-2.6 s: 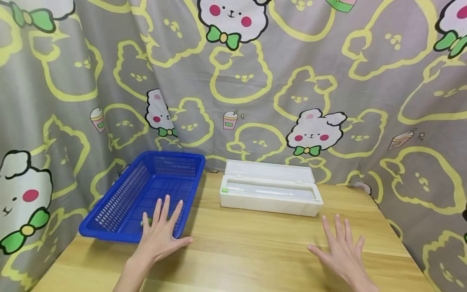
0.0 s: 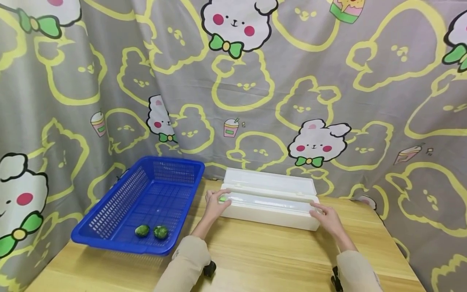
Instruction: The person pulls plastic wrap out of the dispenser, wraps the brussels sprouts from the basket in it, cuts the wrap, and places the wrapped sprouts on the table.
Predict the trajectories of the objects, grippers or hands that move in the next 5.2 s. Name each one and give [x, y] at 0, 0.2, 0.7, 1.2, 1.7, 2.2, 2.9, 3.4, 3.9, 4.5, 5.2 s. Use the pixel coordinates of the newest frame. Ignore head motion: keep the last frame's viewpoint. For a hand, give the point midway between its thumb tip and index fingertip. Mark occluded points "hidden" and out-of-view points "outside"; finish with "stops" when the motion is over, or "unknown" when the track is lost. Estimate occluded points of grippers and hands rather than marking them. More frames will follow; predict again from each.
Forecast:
clear plastic wrap: [269, 203] [270, 203] [271, 203] [271, 202] [271, 200] [270, 200] [271, 200] [272, 196] [274, 192] [276, 189] [277, 187]
left hand: [231, 198] [232, 199] [234, 194] [234, 189] [236, 191] [232, 190] [231, 187] [232, 184] [233, 177] [231, 171] [232, 166]
right hand: [313, 208] [312, 209] [313, 210] [310, 211] [311, 203] [311, 207] [314, 202] [316, 196] [321, 191] [326, 183] [331, 180]

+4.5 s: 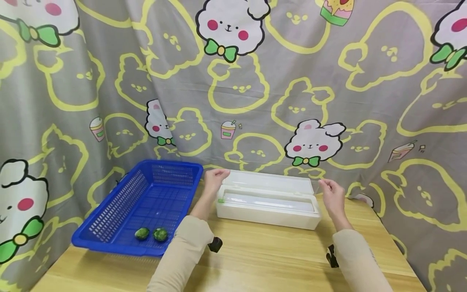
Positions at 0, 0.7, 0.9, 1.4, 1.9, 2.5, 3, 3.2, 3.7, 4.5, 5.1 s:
clear plastic wrap: [272, 189] [273, 186] [274, 186] [274, 184] [275, 183] [277, 182] [277, 180] [278, 179] [278, 178] [280, 175] [283, 176]
left hand: [229, 172] [230, 167] [230, 167] [229, 166] [230, 162] [230, 160] [231, 156] [230, 155] [230, 153] stops
right hand: [322, 182] [326, 178] [327, 178] [328, 175] [330, 173] [335, 171] [338, 169] [340, 168] [344, 166] [352, 162] [358, 164]

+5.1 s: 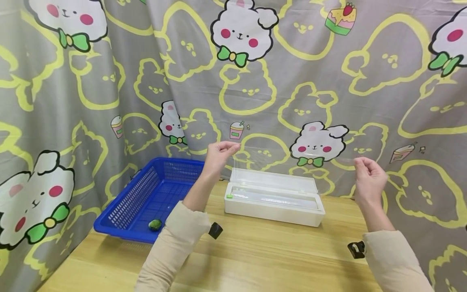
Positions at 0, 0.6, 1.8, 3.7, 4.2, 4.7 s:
clear plastic wrap: [289, 171] [289, 179] [283, 231] [273, 249] [273, 250] [273, 254]
left hand: [240, 146] [237, 159] [231, 247] outside [221, 291] [227, 268]
right hand: [359, 161] [366, 170] [369, 255] outside unknown

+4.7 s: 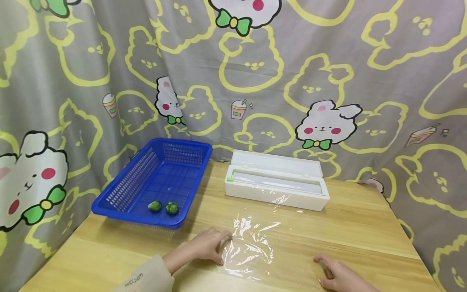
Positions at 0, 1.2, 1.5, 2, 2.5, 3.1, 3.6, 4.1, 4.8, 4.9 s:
green brussels sprout: [155, 206] [155, 206] [155, 206] [155, 206] [155, 206] [155, 206] [155, 205] [155, 206] [157, 195] [159, 189]
left hand: [227, 254] [215, 235] [209, 218] [174, 191] [164, 193] [162, 201] [160, 206] [157, 208] [160, 196] [162, 189]

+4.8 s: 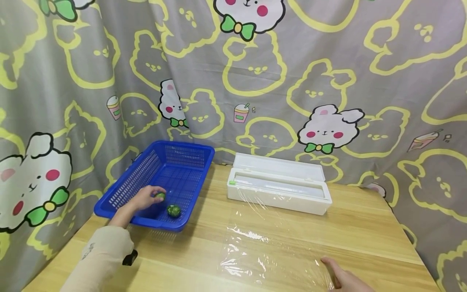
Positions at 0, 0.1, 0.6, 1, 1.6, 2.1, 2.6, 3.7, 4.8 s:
clear plastic wrap: [275, 246] [275, 246] [275, 246] [275, 246] [275, 246] [275, 246] [275, 246] [277, 244] [277, 234]
green brussels sprout: [160, 197] [162, 191] [188, 182] [230, 202] [269, 243] [277, 252] stops
left hand: [162, 198] [164, 192] [191, 182] [234, 203] [275, 247] [284, 258] [286, 260] [241, 257] [228, 250]

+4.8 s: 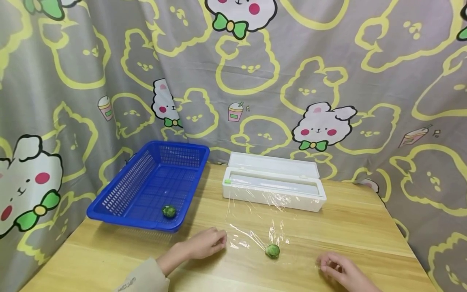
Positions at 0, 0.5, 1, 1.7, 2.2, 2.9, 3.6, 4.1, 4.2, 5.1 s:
left hand: [224, 249] [225, 239] [227, 237] [227, 236] [226, 242] [232, 244] [272, 252] [272, 250] [272, 250] [273, 243]
right hand: [324, 272] [323, 262] [320, 258] [317, 258] [318, 257] [321, 263] [323, 264] [303, 260] [292, 257] [277, 246]

